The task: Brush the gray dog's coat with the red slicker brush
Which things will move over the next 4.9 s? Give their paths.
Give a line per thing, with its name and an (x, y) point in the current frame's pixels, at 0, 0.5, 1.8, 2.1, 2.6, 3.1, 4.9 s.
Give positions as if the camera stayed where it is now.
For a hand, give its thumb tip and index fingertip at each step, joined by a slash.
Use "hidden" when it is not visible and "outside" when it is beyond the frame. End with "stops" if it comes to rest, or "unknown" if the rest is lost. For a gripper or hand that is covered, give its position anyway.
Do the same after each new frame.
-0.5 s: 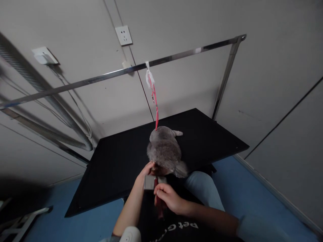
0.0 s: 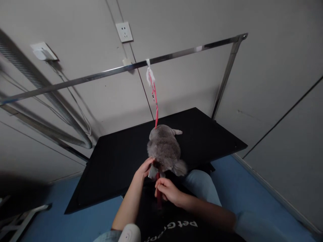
red slicker brush: (158, 180) (161, 173) (167, 146) (173, 151) (179, 151) (180, 144) (197, 159)
gray dog: (164, 149) (164, 146) (172, 132) (175, 129) (176, 131) (177, 130) hidden
left hand: (156, 159)/(155, 160) (156, 155)/(155, 157) (163, 136)/(166, 134) (171, 131)/(174, 131) (178, 119)/(177, 123) (184, 129)/(183, 135) unknown
right hand: (157, 184)/(157, 187) (159, 189)/(156, 192) (168, 163)/(164, 163) (173, 157)/(169, 157) (177, 148)/(175, 149) (176, 157)/(171, 157) (198, 159)/(198, 163)

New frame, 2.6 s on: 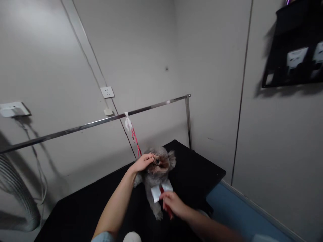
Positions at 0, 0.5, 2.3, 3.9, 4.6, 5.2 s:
red slicker brush: (164, 196) (163, 186) (184, 200) (164, 194) (163, 214) (184, 187)
gray dog: (156, 172) (156, 172) hidden hidden (157, 183) (158, 186)
left hand: (156, 159)/(156, 163) (162, 170)/(163, 176) unknown
right hand: (161, 192)/(159, 194) (160, 206)/(156, 206) (184, 200)/(185, 205) (161, 204)/(162, 209) (162, 210)/(163, 215) (188, 193)/(191, 196)

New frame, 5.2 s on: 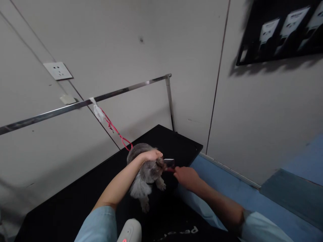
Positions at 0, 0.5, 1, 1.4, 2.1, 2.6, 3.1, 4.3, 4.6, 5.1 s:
red slicker brush: (170, 167) (167, 164) (170, 163) (162, 167) (155, 184) (162, 187) (167, 159) (165, 160) (169, 159) (163, 167)
right hand: (174, 171)/(177, 173) (173, 168)/(176, 171) (174, 167)/(177, 170) (174, 167)/(176, 169) (154, 189)/(155, 193) (164, 192)/(163, 191) (167, 162)/(165, 161) (172, 159)/(171, 158) (173, 160)/(172, 159) (171, 165)/(170, 164)

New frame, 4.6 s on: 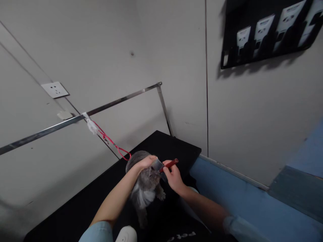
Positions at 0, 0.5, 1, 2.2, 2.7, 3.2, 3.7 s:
red slicker brush: (163, 167) (156, 177) (147, 181) (141, 192) (143, 190) (143, 211) (144, 199)
gray dog: (143, 181) (141, 181) hidden (134, 181) stops
right hand: (166, 169)/(165, 167) (164, 173)/(163, 173) (154, 178)/(153, 177) (142, 205)/(139, 204) (142, 204)/(139, 204) (141, 204)/(138, 205) (143, 202)/(141, 204)

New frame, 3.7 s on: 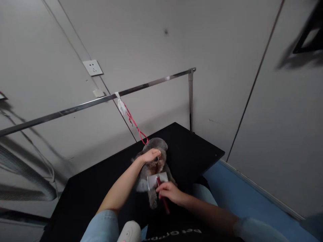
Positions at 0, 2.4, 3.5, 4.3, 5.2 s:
red slicker brush: (159, 185) (151, 185) (151, 182) (169, 187) (168, 165)
left hand: (162, 152)/(159, 158) (142, 154)/(144, 163) (144, 170)/(144, 171) unknown
right hand: (158, 187)/(156, 188) (153, 190)/(150, 191) (151, 192)/(148, 191) (167, 196)/(164, 191) (167, 170)/(167, 168)

